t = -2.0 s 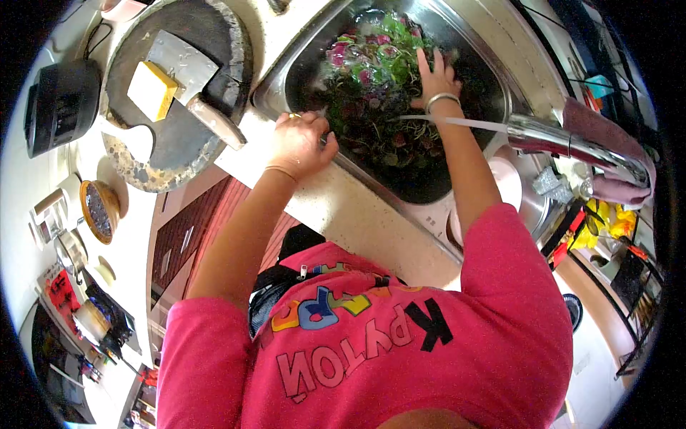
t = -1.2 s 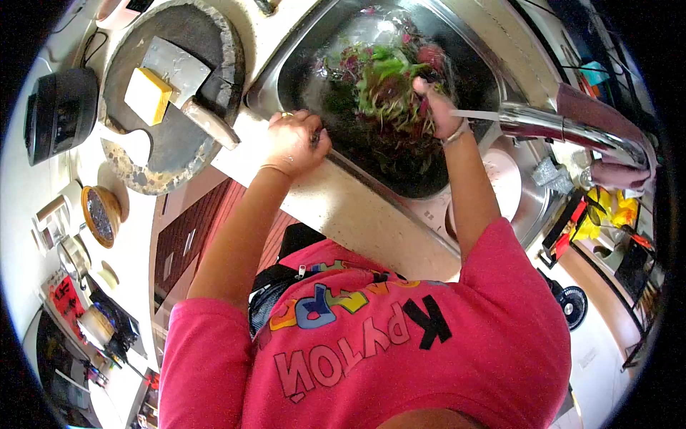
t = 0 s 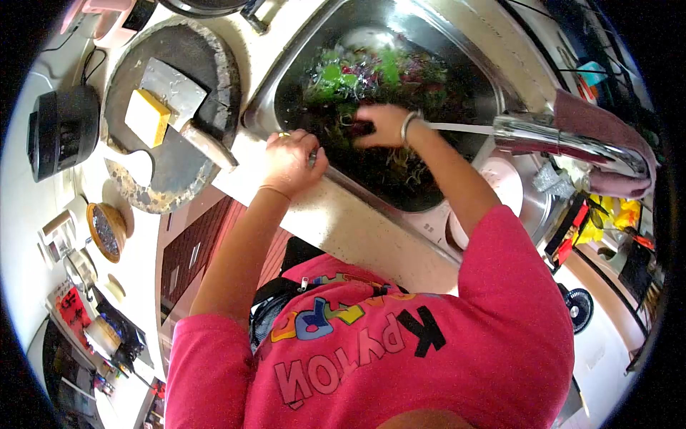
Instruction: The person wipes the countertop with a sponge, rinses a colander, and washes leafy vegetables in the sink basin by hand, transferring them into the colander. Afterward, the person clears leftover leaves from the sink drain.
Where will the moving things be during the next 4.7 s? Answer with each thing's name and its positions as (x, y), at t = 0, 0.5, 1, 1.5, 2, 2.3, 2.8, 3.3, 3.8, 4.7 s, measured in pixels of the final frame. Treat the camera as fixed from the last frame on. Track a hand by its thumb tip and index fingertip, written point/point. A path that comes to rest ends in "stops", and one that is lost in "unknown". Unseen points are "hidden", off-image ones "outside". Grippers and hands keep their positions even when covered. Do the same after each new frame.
pile of green and purple leaves: (377, 105) (379, 103) (385, 105) (367, 105) (367, 123) (360, 115) (359, 103) (364, 112) (365, 113) (358, 107)
right hand: (365, 142)/(356, 113) (349, 123)/(346, 98) (419, 120)/(433, 95) (400, 104)/(400, 89) (409, 140)/(415, 123) (387, 149)/(390, 130) (381, 100)/(384, 84) (418, 114)/(425, 103) (398, 99)/(419, 69) (395, 123)/(409, 89)

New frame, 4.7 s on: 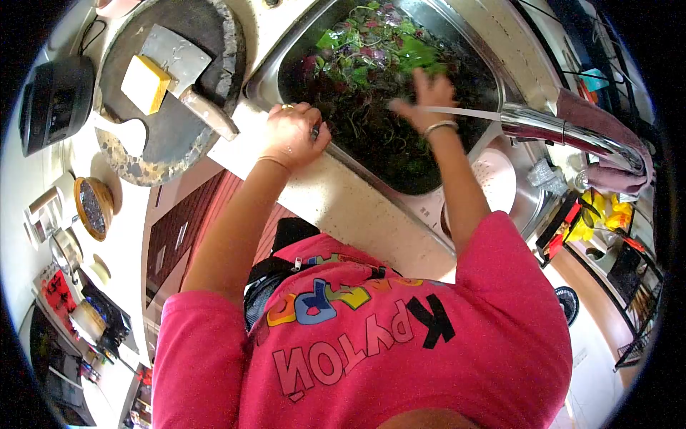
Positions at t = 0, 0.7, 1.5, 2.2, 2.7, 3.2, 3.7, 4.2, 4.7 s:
pile of green and purple leaves: (375, 77) (378, 77) (384, 86) (411, 173) stops
handful of leafy greens: hidden hidden hidden (432, 115) (480, 222) (498, 229) (526, 187) (509, 170) (505, 190)
left hand: (321, 126)/(314, 123) (323, 126)/(314, 124) (321, 126)/(314, 124) (337, 131)/(340, 99) (441, 92)/(448, 105) (436, 79)/(471, 104) (453, 80)/(452, 86) (448, 69)/(439, 71) (448, 123)/(443, 98)
right hand: (398, 106)/(415, 74) (406, 148)/(388, 130) (410, 119)/(414, 97) (433, 92)/(447, 99) (436, 135)/(449, 110) (482, 107)/(458, 94) (462, 108)/(465, 89) (473, 98)/(458, 85) (467, 92)/(453, 84)

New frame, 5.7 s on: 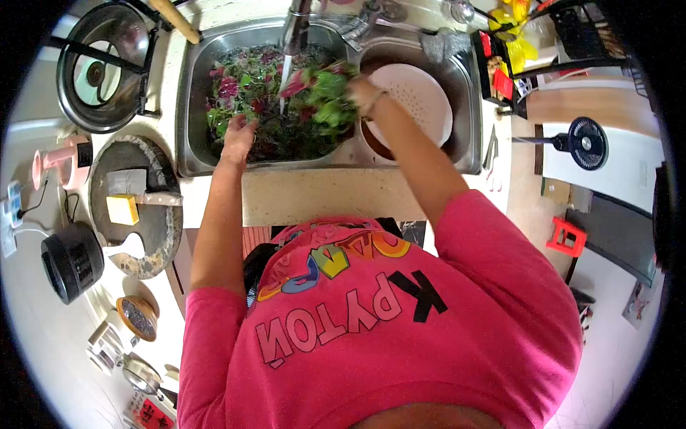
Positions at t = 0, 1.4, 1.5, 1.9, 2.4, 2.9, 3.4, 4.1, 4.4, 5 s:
handful of leafy greens: (330, 97) (397, 105) stops
handful of leafy greens: hidden hidden hidden (287, 84) (266, 84) (286, 87) (294, 96) (288, 88) (268, 89) (314, 90)
left hand: (258, 119)/(245, 115) (244, 153)/(234, 146) (243, 153)/(233, 145) (245, 154)/(235, 148) (255, 133)/(235, 128) (228, 75)/(267, 51) (260, 75)/(281, 77) (248, 64)/(276, 68) (216, 70)/(242, 69) (247, 140)/(239, 132)
right hand: (337, 100)/(337, 94) (268, 157)/(265, 126) (275, 139)/(281, 118) (276, 75)/(285, 73) (261, 67)/(277, 72) (305, 53)/(281, 58) (286, 51)/(277, 61) (266, 77)/(271, 68) (267, 60)/(264, 63) (314, 116)/(330, 103)

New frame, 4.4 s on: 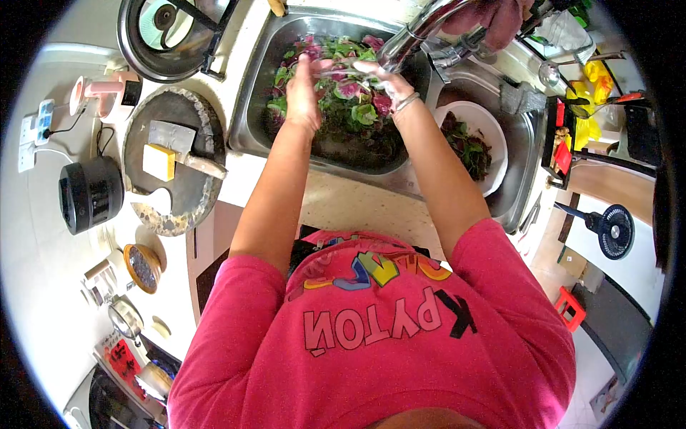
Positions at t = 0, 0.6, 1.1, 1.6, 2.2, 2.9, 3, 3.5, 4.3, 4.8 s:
handful of leafy greens: (348, 91) (391, 105) (471, 144) (464, 140) stops
handful of leafy greens: hidden hidden hidden hidden hidden hidden hidden hidden (368, 91) (343, 92)
left hand: (302, 56)/(328, 62) (310, 134)/(303, 122) (300, 145)/(297, 135) (298, 143)/(296, 136) (295, 141)/(292, 135) (291, 141)/(289, 134) (290, 141)/(288, 135) (291, 141)/(288, 137) (294, 145)/(290, 143) (311, 96)/(315, 104)
right hand: (361, 66)/(352, 65) (383, 132)/(401, 122) (476, 146)/(481, 129) (453, 168)/(443, 140) (460, 135)/(469, 115) (337, 83)/(371, 59) (319, 86)/(349, 60) (302, 124)/(301, 103) (362, 73)/(361, 80) (361, 73)/(358, 78)

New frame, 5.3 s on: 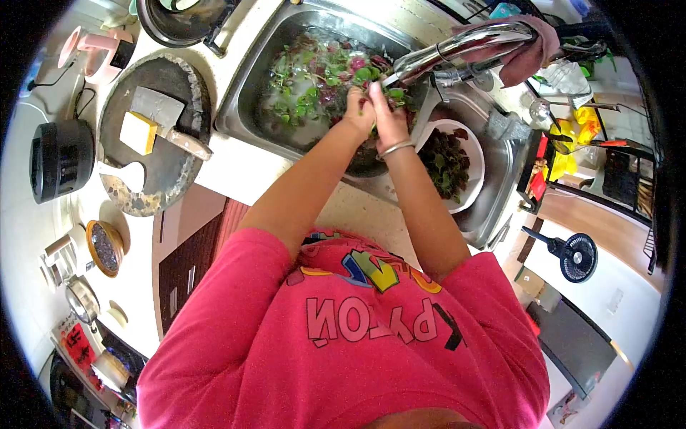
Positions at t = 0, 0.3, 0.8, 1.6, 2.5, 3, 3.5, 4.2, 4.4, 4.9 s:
pile of green and purple leaves: (316, 84) (316, 84) (316, 84) (316, 84) (316, 84) (316, 84) (302, 64) (303, 86) stops
handful of leafy greens: (377, 91) (391, 101) (345, 100) (381, 107) (447, 164) hidden hidden hidden hidden hidden
handful of leafy greens: hidden hidden hidden hidden hidden hidden hidden (348, 142) (349, 154) (353, 97)
left hand: (381, 92)/(380, 88) (400, 103)/(392, 78) (333, 73)/(344, 81) (353, 90)/(336, 87) (291, 132)/(284, 117) (288, 135)/(280, 121) (319, 63)/(321, 40) (341, 147)/(323, 121) (360, 157)/(340, 134) (366, 92)/(358, 77)
right hand: (373, 87)/(384, 102) (395, 81)/(378, 72) (343, 98)/(353, 95) (375, 110)/(379, 111) (450, 176)/(472, 160) (369, 108)/(387, 82) (322, 72)/(323, 42) (352, 142)/(358, 126) (341, 125)/(345, 132) (380, 67)/(365, 78)

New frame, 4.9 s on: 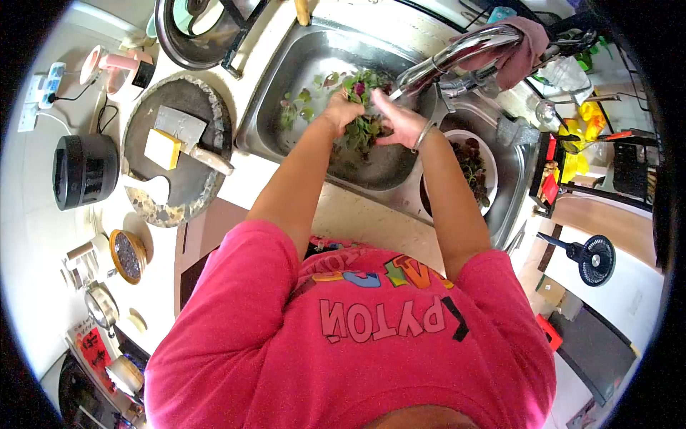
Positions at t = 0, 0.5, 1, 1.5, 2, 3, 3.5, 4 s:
pile of green and purple leaves: (305, 102) (305, 102) (305, 102) (305, 102) (305, 102) (305, 102) (305, 102) (325, 121)
handful of leafy greens: (363, 113) (387, 116) (387, 92) (371, 118) (390, 123) (473, 180) (454, 181) (454, 181)
chrome faucet lever: (447, 101) (447, 101) (447, 101) (447, 101) (447, 101) (447, 101) (470, 108) hidden
left hand: (375, 107)/(367, 94) (381, 91)/(386, 94) (380, 60)/(403, 73) (341, 84)/(355, 89) (367, 72)/(376, 86) (402, 113)/(388, 115) (288, 99)/(281, 96) (314, 79)/(322, 63)
right hand: (385, 84)/(373, 94) (418, 92)/(393, 84) (385, 83)/(387, 78) (383, 90)/(379, 103) (378, 79)/(383, 88) (460, 191)/(473, 169) (477, 96)/(453, 98) (333, 80)/(325, 64)

